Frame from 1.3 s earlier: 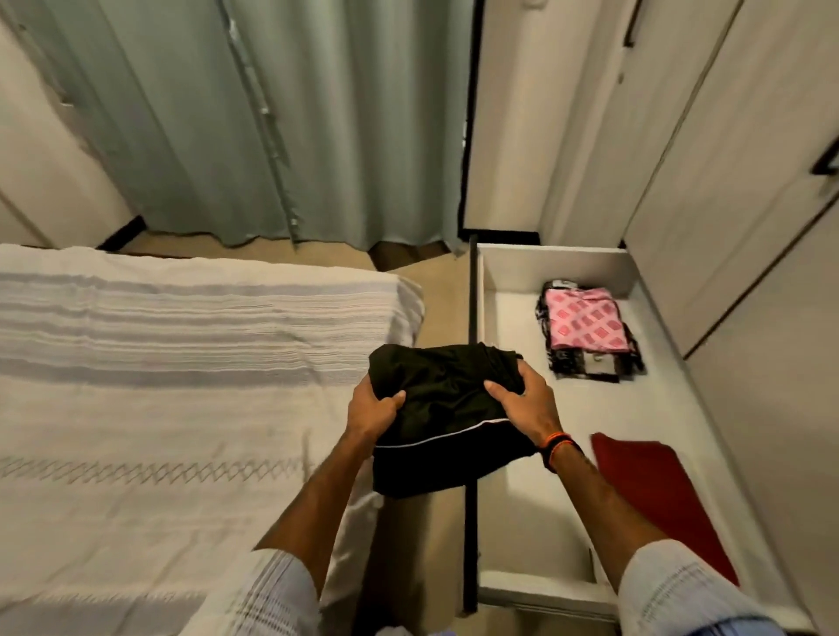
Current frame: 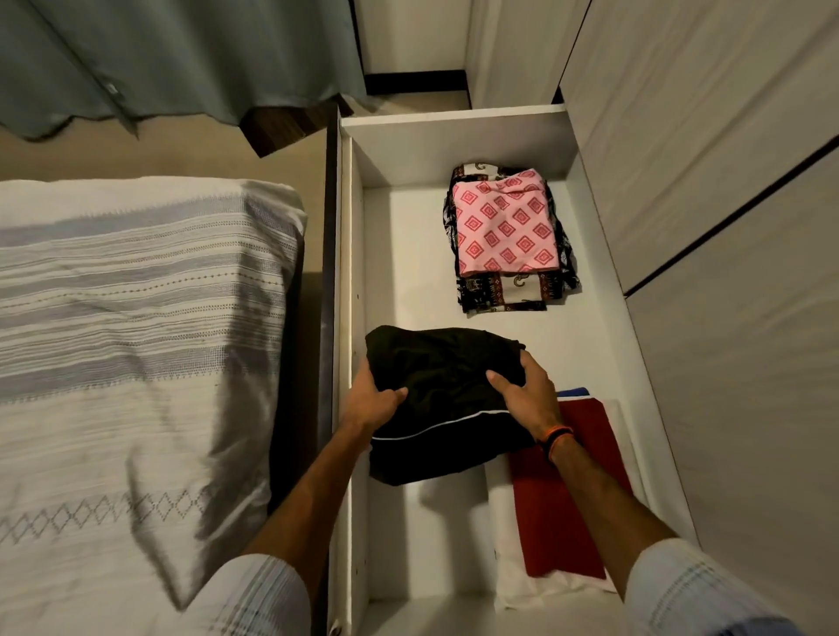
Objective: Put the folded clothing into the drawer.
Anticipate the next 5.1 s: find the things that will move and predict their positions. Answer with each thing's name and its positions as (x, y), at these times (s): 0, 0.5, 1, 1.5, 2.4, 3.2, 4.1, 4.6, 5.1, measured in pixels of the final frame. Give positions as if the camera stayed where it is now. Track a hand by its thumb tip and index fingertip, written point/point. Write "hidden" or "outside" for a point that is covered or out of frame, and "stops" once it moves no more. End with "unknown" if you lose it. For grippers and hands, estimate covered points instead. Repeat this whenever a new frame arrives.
folded black garment with white stripe: (446, 400) (440, 345) (437, 345) (429, 348) stops
white wardrobe drawer with black handle: (492, 367) (492, 367) (492, 367) (492, 367) (492, 367) (469, 351) (491, 341) (520, 331) (549, 329)
left hand: (408, 388)/(381, 357) (413, 361)/(372, 320) (414, 390)/(399, 351) (401, 392)/(392, 356) (293, 429)/(315, 387) (279, 370)/(332, 350) (311, 374)/(375, 350) (376, 370)/(444, 346) (452, 368)/(523, 338)
right hand: (485, 372)/(509, 351) (484, 348)/(509, 315) (459, 377)/(472, 343) (435, 389)/(457, 356) (330, 487)/(376, 445) (275, 425)/(321, 401) (308, 447)/(366, 405) (381, 438)/(444, 401) (463, 430)/(531, 394)

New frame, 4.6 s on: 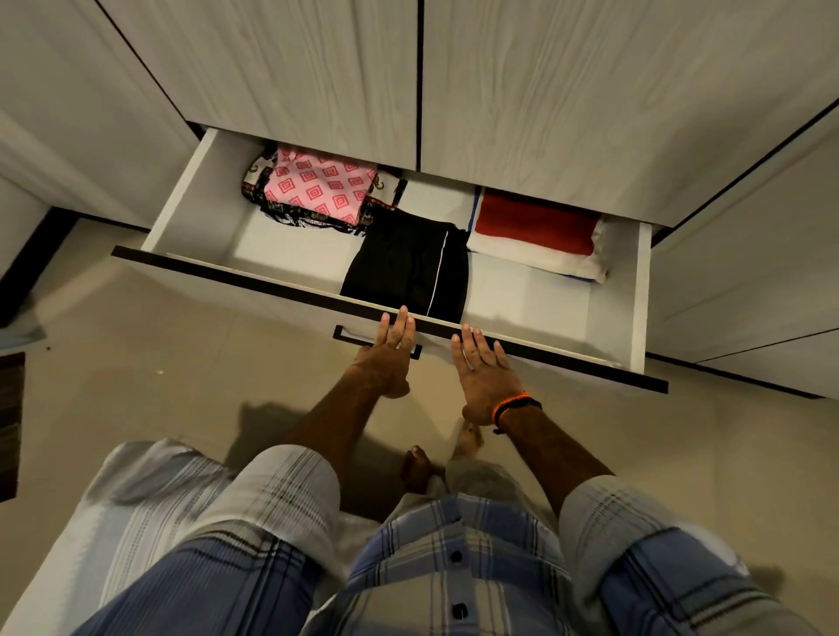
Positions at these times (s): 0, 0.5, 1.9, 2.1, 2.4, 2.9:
white wardrobe drawer with black handle: (400, 265) (407, 243) (421, 203) stops
left hand: (404, 388)/(406, 319) (426, 321)/(424, 255) (442, 187)/(430, 178) (437, 188)/(441, 176) (434, 179)/(434, 173) (420, 197)/(383, 190)
right hand: (469, 397)/(457, 333) (481, 329)/(473, 266) unknown

